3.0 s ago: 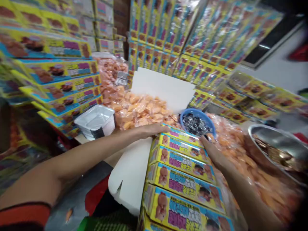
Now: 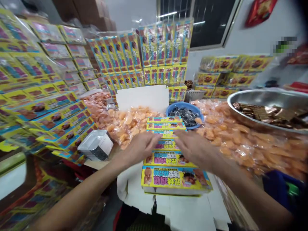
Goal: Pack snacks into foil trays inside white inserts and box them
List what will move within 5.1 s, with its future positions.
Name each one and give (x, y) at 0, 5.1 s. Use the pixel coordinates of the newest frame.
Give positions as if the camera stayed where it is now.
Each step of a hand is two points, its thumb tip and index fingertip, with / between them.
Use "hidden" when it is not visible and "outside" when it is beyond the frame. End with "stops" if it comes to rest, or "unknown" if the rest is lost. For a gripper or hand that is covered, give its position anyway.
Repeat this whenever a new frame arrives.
bundle of yellow snack boxes: (171, 160) (167, 154)
left hand: (161, 137)/(162, 139) outside/(98, 22)
right hand: (174, 137)/(172, 130) (171, 21)/outside

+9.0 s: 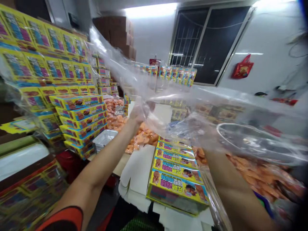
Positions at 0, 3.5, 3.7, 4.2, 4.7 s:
bundle of yellow snack boxes: (177, 175) (174, 183) (176, 172) (180, 141) (178, 139)
clear plastic bag: hidden (176, 166) (178, 159) (181, 135) (179, 134)

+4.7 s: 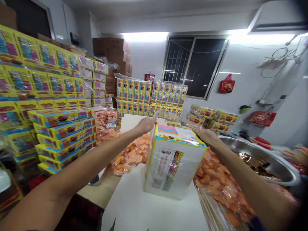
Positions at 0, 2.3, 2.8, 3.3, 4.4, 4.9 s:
bundle of yellow snack boxes: (173, 159) (166, 166) stops
clear plastic bag: (174, 153) (167, 151) (177, 139) (167, 155) (166, 158) (164, 154)
left hand: (159, 118)/(158, 126) (148, 113)/(150, 114) (146, 90)/(146, 95) (149, 109)/(152, 107) (154, 107)/(151, 108) (143, 107)/(144, 104)

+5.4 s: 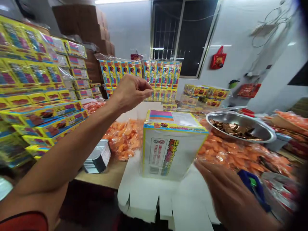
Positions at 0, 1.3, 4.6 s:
left hand: (152, 93)/(152, 96) (140, 101)/(143, 105) (143, 83)/(140, 88)

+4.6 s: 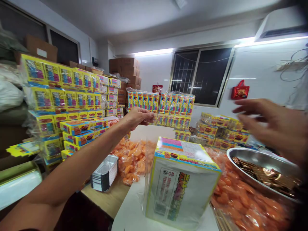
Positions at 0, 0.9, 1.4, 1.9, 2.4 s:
clear plastic bag: (177, 170) (176, 163) stops
left hand: (156, 114)/(153, 118) (149, 118)/(149, 119) (151, 116)/(151, 116) (151, 114)/(150, 116) (152, 113)/(150, 117)
right hand: (231, 118)/(227, 106) (171, 114)/(173, 120) (180, 110)/(172, 109) (168, 115)/(166, 115) (169, 113)/(168, 116)

